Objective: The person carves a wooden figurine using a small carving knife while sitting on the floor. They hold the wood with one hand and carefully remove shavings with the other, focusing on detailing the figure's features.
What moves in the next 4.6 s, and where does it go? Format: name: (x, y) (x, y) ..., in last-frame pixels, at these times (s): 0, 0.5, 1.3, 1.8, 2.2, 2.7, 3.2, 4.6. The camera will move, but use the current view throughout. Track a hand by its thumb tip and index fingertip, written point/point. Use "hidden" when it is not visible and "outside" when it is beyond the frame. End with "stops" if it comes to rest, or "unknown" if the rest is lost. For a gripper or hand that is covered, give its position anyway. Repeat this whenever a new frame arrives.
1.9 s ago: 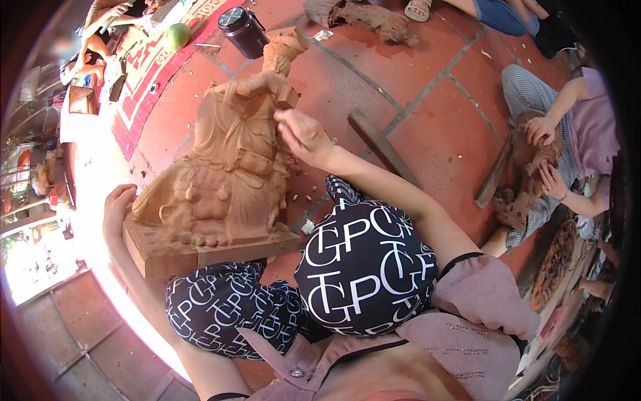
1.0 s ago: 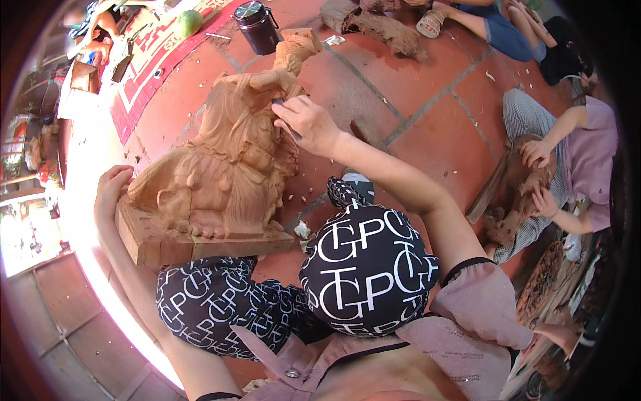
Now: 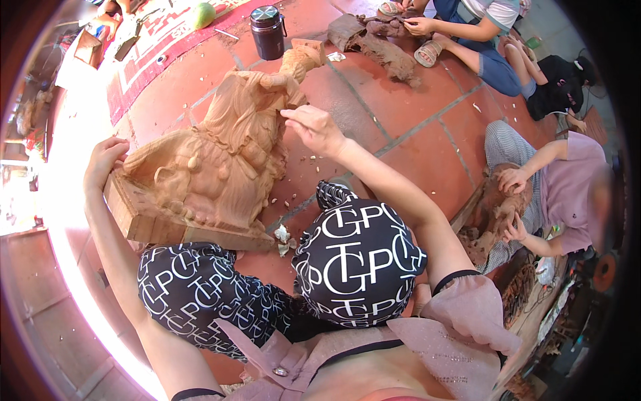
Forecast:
flat metal carving knife: (302, 122) (312, 125) (299, 118) (295, 127) (295, 125) (316, 131) (305, 123) (311, 157)
right hand: (291, 121)/(286, 110) (299, 126)/(296, 112) (288, 116)/(285, 104) (289, 125)/(285, 111) (290, 122)/(286, 108) (309, 132)/(308, 121) (295, 120)/(294, 110) (310, 155)/(302, 156)

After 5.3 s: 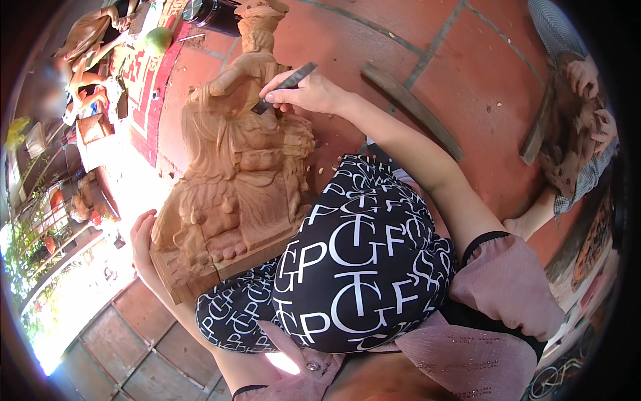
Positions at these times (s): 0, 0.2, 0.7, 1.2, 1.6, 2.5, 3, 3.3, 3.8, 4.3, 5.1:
flat metal carving knife: (285, 86) (288, 75) (288, 78) (287, 79) (281, 93) (302, 89) (309, 86) (300, 88) (285, 100) (276, 103) (303, 70)
right hand: (271, 99)/(265, 98) (269, 89)/(267, 87) (264, 91)/(264, 86) (263, 88)/(261, 84) (262, 98)/(259, 95) (273, 92)/(268, 89) (281, 89)/(276, 85) (280, 92)/(274, 87) (272, 99)/(261, 95) (263, 101)/(254, 97) (262, 83)/(259, 77)

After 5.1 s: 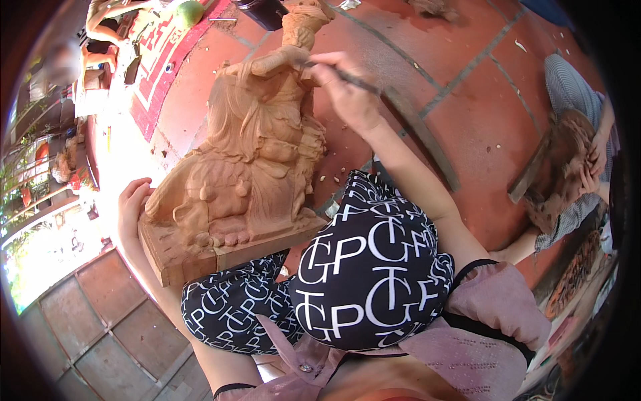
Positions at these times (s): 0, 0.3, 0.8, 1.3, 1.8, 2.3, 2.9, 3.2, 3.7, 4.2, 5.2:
flat metal carving knife: (340, 76) (321, 72) (300, 85) (316, 74) (284, 106) (316, 77) (300, 82) (321, 94) (290, 83) (291, 87) (283, 91)
carved wooden figurine: (248, 156) (243, 161) (246, 159) (242, 162) (240, 166) (243, 159) stops
right hand: (300, 78)/(297, 72) (294, 74)/(291, 65) (280, 86)/(273, 76) (291, 74)/(284, 64) (269, 91)/(263, 86) (286, 75)/(282, 71) (273, 79)/(283, 78) (291, 84)/(300, 84) (265, 81)/(270, 77) (269, 85)/(274, 82) (268, 87)/(271, 84)

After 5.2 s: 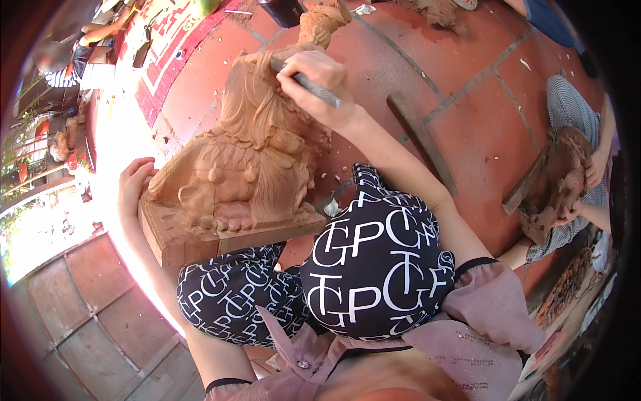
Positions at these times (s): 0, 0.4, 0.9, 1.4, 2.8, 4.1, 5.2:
flat metal carving knife: (306, 83) (304, 86) (336, 77) (315, 71) (284, 91) (520, 111) (297, 130)
carved wooden figurine: (254, 144) (252, 148) (257, 145) (253, 147) (253, 152) (268, 119) (258, 138)
left hand: (149, 164)/(154, 159) (149, 165)/(154, 161) (151, 161)/(157, 157) (150, 163)/(154, 158) (150, 165)/(154, 161) (154, 149)/(157, 152) (213, 221)/(181, 163)
right hand: (293, 78)/(296, 75) (292, 79)/(298, 79) (302, 71)/(308, 72) (296, 68)/(304, 69) (261, 104)/(260, 95) (496, 96)/(494, 78) (277, 115)/(291, 115)

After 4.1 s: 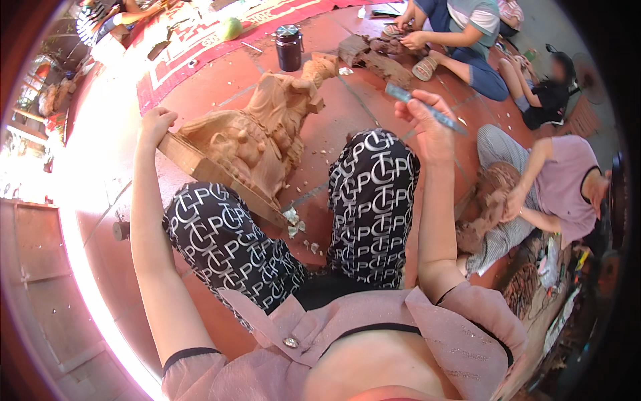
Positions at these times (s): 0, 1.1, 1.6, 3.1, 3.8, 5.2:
flat metal carving knife: (426, 108) (300, 125) (265, 136) (254, 137) (263, 130) (260, 143)
left hand: (172, 117)/(170, 123) (255, 141)/(249, 101) (278, 132)/(269, 124) (268, 134)/(265, 130) (271, 128)/(274, 125) (266, 142)/(270, 139)
right hand: (413, 101)/(413, 96) (290, 113)/(298, 115) (263, 128)/(271, 127) (257, 138)/(262, 124) (264, 136)/(271, 120) (263, 143)/(266, 127)

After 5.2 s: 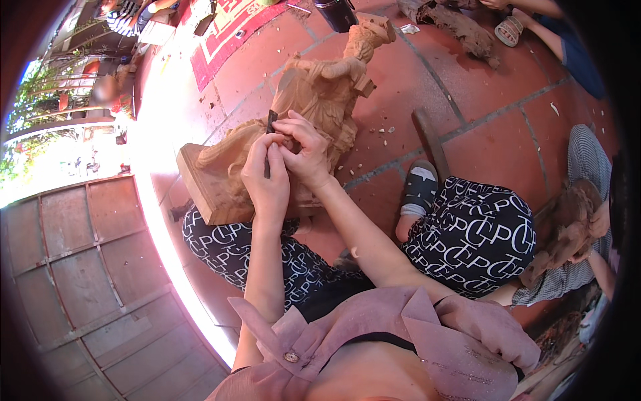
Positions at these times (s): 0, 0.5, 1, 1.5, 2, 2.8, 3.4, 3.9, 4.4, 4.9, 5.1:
flat metal carving knife: (269, 143) (277, 133) (269, 139) (281, 123) (276, 134) (278, 132) (275, 131) (281, 131) (285, 131) (291, 123) (286, 131)
left hand: (273, 144)/(280, 139) (280, 138)/(285, 133) (277, 143)/(283, 139) (283, 133)/(289, 130) (280, 137)/(286, 135) (282, 133)/(289, 131) (280, 134)/(287, 131) (287, 135)/(292, 131) (291, 134)/(297, 131) (294, 130)/(300, 128) (290, 134)/(295, 132)
right hand: (279, 140)/(278, 123) (284, 136)/(287, 118) (281, 139)/(283, 121) (288, 130)/(289, 112) (284, 135)/(285, 118) (286, 131)/(287, 113) (282, 133)/(286, 115) (288, 132)/(292, 115) (291, 131)/(294, 115) (292, 128)/(297, 110) (291, 133)/(293, 115)

